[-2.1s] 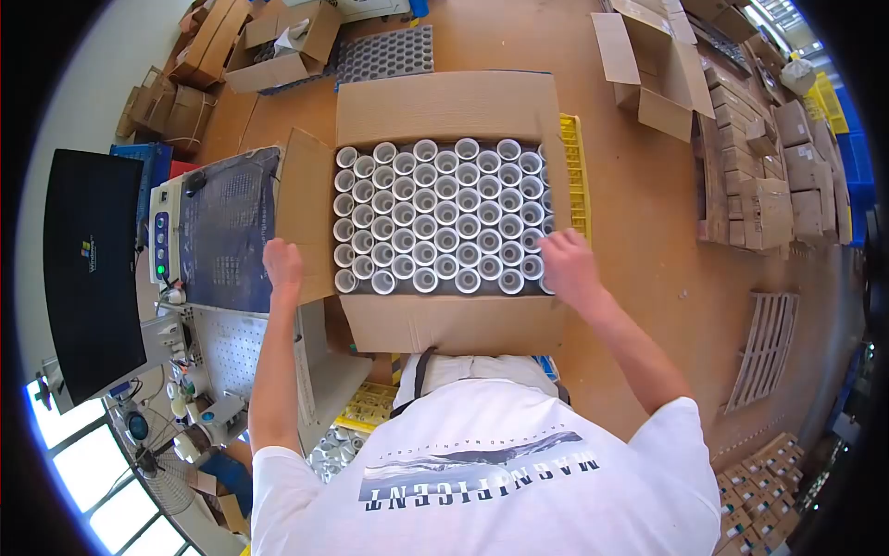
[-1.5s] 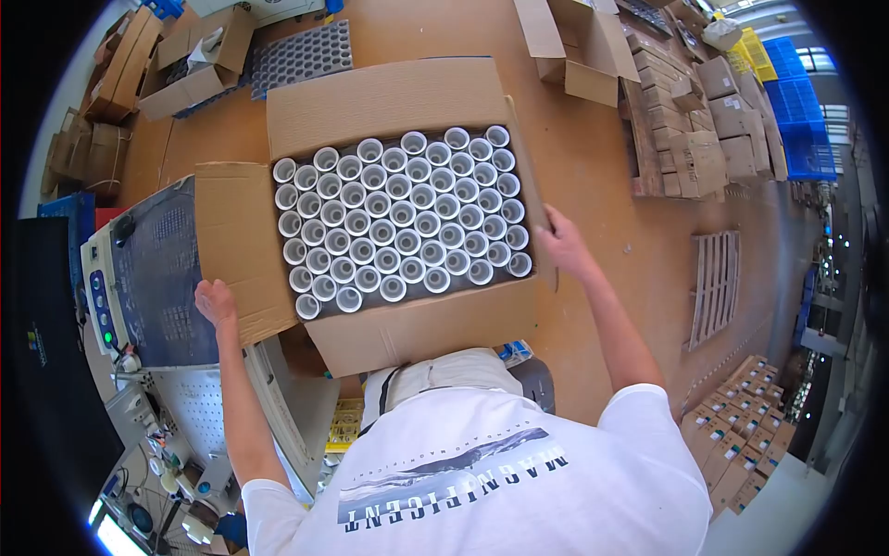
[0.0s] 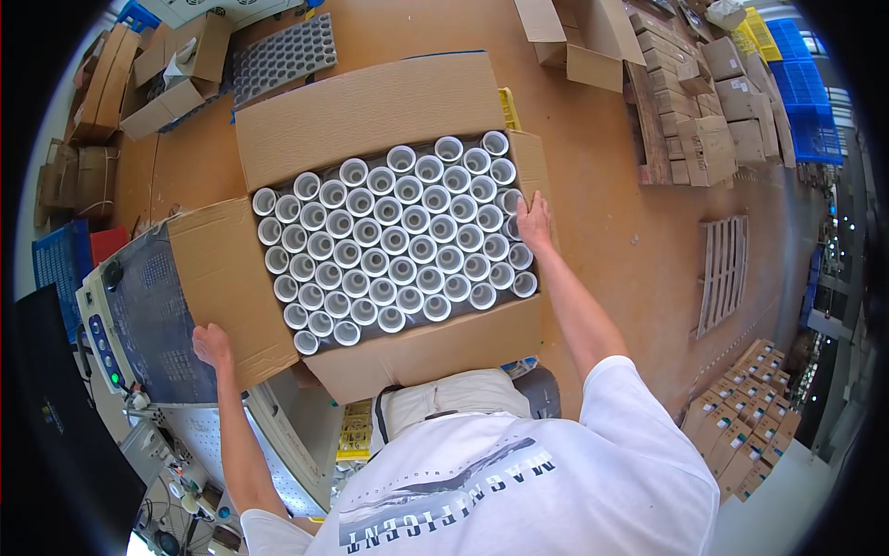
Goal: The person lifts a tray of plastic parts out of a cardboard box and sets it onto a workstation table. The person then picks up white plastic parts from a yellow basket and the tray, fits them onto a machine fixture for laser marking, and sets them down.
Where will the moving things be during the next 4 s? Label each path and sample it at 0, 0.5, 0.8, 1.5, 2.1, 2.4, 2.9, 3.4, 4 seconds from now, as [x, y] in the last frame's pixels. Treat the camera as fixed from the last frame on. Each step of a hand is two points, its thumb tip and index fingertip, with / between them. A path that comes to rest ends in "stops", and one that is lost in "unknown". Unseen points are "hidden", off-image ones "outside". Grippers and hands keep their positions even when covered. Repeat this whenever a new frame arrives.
large open cardboard box: [392, 236] [394, 233] [393, 234] [388, 227] [373, 232] [350, 247] [266, 281] [283, 292] [299, 292]
left hand: [207, 326]/[208, 334] [207, 326]/[207, 333] [208, 327]/[208, 334] [205, 332]/[206, 339] [203, 322]/[206, 332] [206, 329]/[208, 333] [210, 327]/[212, 334] [223, 323]/[226, 329] [245, 319]/[245, 322]
right hand: [519, 200]/[539, 191] [529, 215]/[536, 200] [523, 205]/[535, 190] [521, 190]/[526, 187] [525, 187]/[529, 186] [521, 202]/[522, 200] [183, 235]/[202, 219] [200, 245]/[228, 221] [218, 233]/[246, 209]

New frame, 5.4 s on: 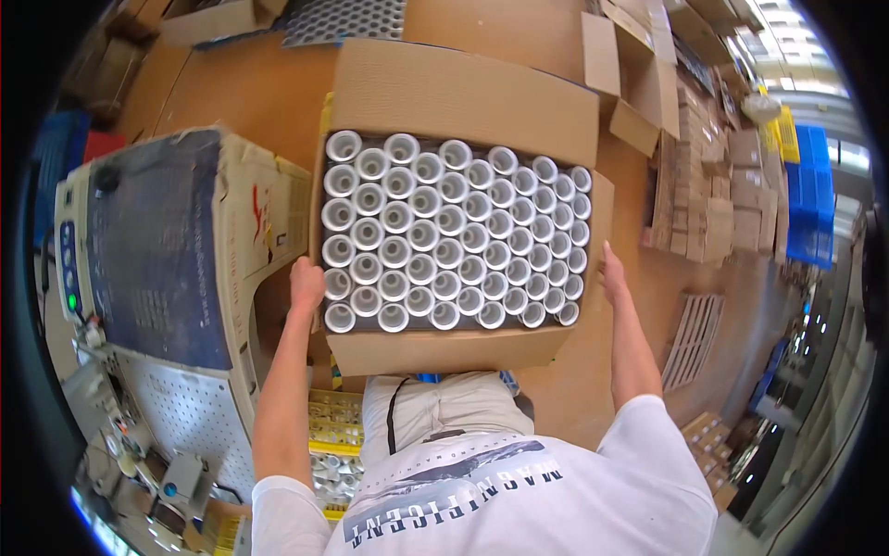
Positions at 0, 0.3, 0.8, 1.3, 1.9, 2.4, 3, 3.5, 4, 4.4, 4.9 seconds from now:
large open cardboard box: [458, 225] [447, 222] [442, 219] [448, 214] [453, 207] [453, 210] [443, 216] [451, 202] stops
left hand: [310, 268]/[309, 267] [307, 270]/[306, 266] [305, 279]/[300, 270] [300, 273]/[294, 271] [302, 310]/[300, 306] [324, 276]/[324, 273] [311, 247]/[310, 247] [312, 258]/[312, 242] [304, 247]/[303, 245] [323, 227]/[316, 236] [319, 241]/[319, 242]
right hand: [606, 243]/[601, 251] [595, 243]/[567, 242] [606, 244]/[583, 251] [575, 330]/[589, 297] [568, 344]/[593, 306] [584, 266]/[588, 249] [587, 254]/[585, 243] [588, 253]/[589, 247] [587, 251]/[590, 242] [587, 251]/[592, 250] [587, 251]/[586, 240]

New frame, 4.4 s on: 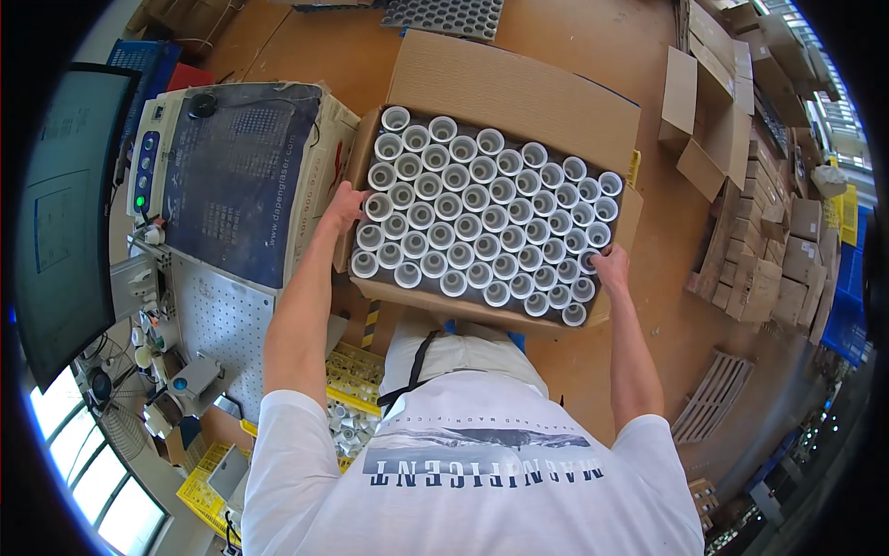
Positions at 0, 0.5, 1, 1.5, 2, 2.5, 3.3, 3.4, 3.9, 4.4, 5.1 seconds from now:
clear tray of white plastic parts: [490, 218] [492, 219] [491, 226] [478, 252] [295, 323] [208, 302] [213, 274] [210, 273] [214, 272] [213, 274] [216, 296]
left hand: [372, 183]/[365, 190] [367, 195]/[367, 196] [368, 205]/[377, 193] [330, 241]/[331, 241] [214, 365]/[218, 363] [201, 396]/[199, 383] [222, 391]/[224, 387] [233, 395]/[235, 389] [238, 387]/[240, 390] [250, 389]/[253, 391] [273, 440]/[277, 437]
right hand: [599, 257]/[603, 257] [599, 257]/[600, 247] [613, 264]/[616, 257] [638, 279]/[638, 270] [474, 273]/[470, 258] [189, 191]/[186, 179] [209, 156]/[220, 143] [211, 161]/[233, 145] [213, 164]/[236, 154] [221, 156]/[251, 152] [159, 367]/[150, 354]

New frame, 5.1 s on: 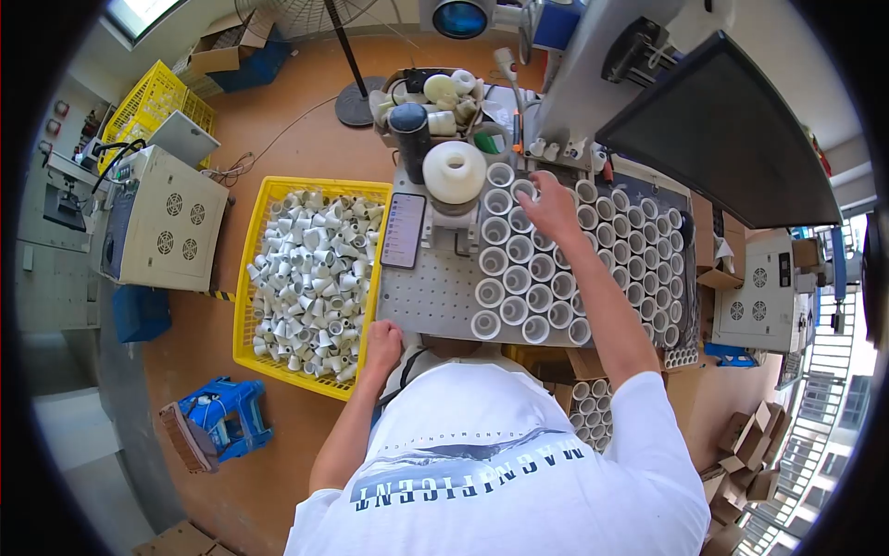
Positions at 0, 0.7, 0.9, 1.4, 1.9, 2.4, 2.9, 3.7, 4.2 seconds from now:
blue plastic stool with gray cushion: [381, 440] [381, 440] [381, 440] [370, 454] [391, 454] [395, 429] [384, 395] hidden hidden
white conical plastic part: [524, 192] [549, 203] [558, 207] [450, 377] [337, 324] [344, 299] [349, 304] [362, 318] [451, 307]
left hand: [393, 331]/[397, 335] [346, 399]/[348, 402] [364, 417]/[363, 418] [392, 430]/[391, 429] [402, 445]/[401, 444] [423, 412]/[423, 414] [378, 376]/[378, 379] [380, 376]/[384, 375] [338, 361]/[338, 359]
right hand: [529, 195]/[540, 178] [502, 155]/[518, 149] [552, 184]/[541, 191] [436, 374]/[441, 359] [351, 345]/[348, 324] [355, 324]/[356, 295] [360, 327]/[360, 299] [362, 323]/[358, 300] [430, 353]/[455, 345]

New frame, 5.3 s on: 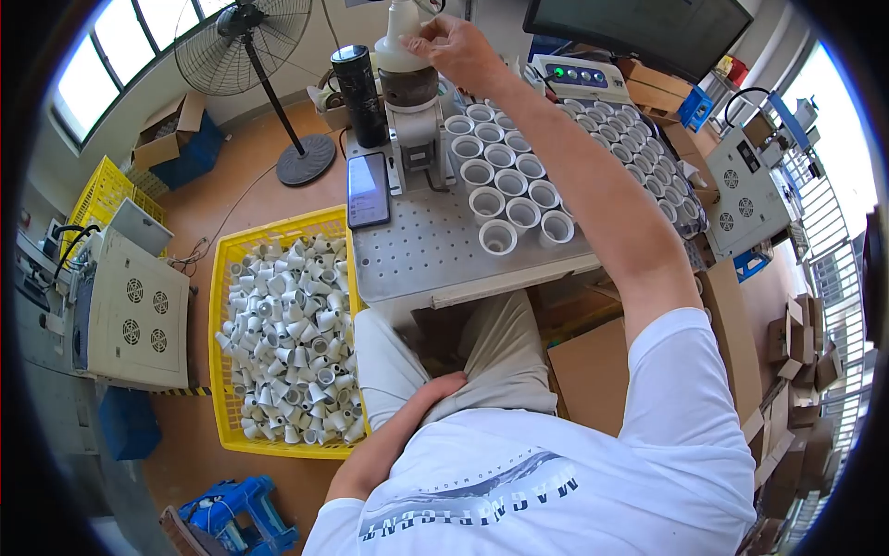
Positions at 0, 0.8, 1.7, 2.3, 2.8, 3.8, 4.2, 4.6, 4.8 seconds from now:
white conical plastic part: [404, 25] hidden [402, 28] [402, 28] [402, 28] [402, 28] [406, 24] [233, 224] [232, 283]
white conical plastic part: [497, 238] [483, 209] [485, 98] [490, 104] [488, 106] [503, 99] outside [403, 27] [400, 28]
left hand: [467, 389]/[463, 391] [408, 363]/[411, 363] [399, 357]/[398, 357] [406, 354]/[401, 353] [402, 355]/[401, 355] [346, 176]/[369, 177] outside [214, 206]/[230, 214] [212, 267]/[221, 278]
right hand: [405, 46]/[426, 43] [507, 242]/[491, 237] [494, 101]/[498, 92] [498, 107]/[505, 99] [498, 106]/[504, 99] [508, 97]/[514, 92] outside [402, 34]/[424, 30] [403, 35]/[425, 32]

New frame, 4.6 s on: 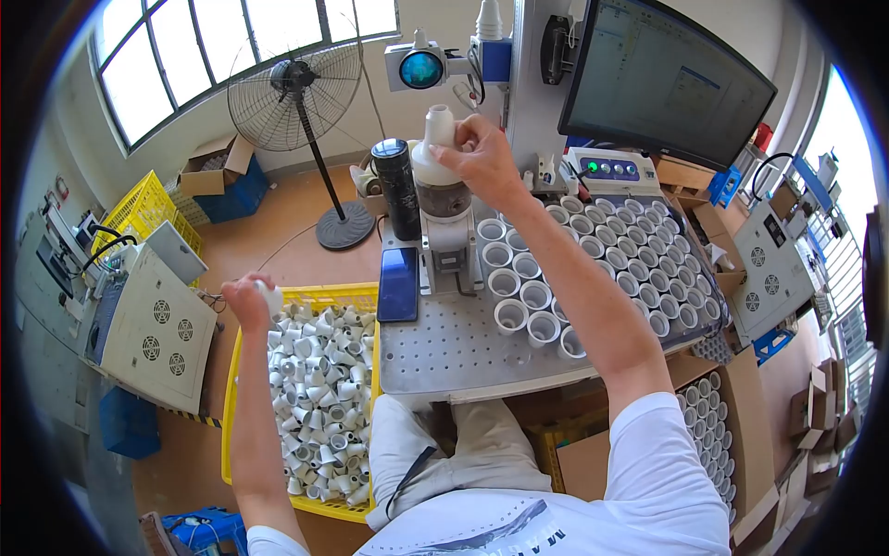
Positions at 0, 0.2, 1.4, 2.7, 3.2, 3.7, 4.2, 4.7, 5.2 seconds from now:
white conical plastic part: [268, 297] [261, 344] hidden hidden hidden hidden hidden hidden hidden
white conical plastic part: [440, 131] [438, 131] [438, 132] [438, 132] [443, 133] [295, 287] hidden hidden hidden
white conical plastic part: [490, 229] [490, 229] [519, 209] [533, 204] [505, 111] [437, 130] stops
left hand: [252, 280]/[266, 290] [244, 327]/[251, 339] [401, 353]/[409, 353] [374, 320]/[388, 321] [428, 104]/[423, 99] [283, 270]/[299, 278] [308, 327]/[312, 321] [415, 343]/[416, 345] [416, 344]/[416, 345]
right hand: [437, 150]/[459, 145] [438, 150]/[460, 147] [535, 197]/[531, 196] [538, 207]/[544, 203] [509, 120]/[518, 122] [441, 152]/[458, 148] [505, 226]/[517, 212] [510, 224]/[518, 209] [537, 196]/[532, 194]

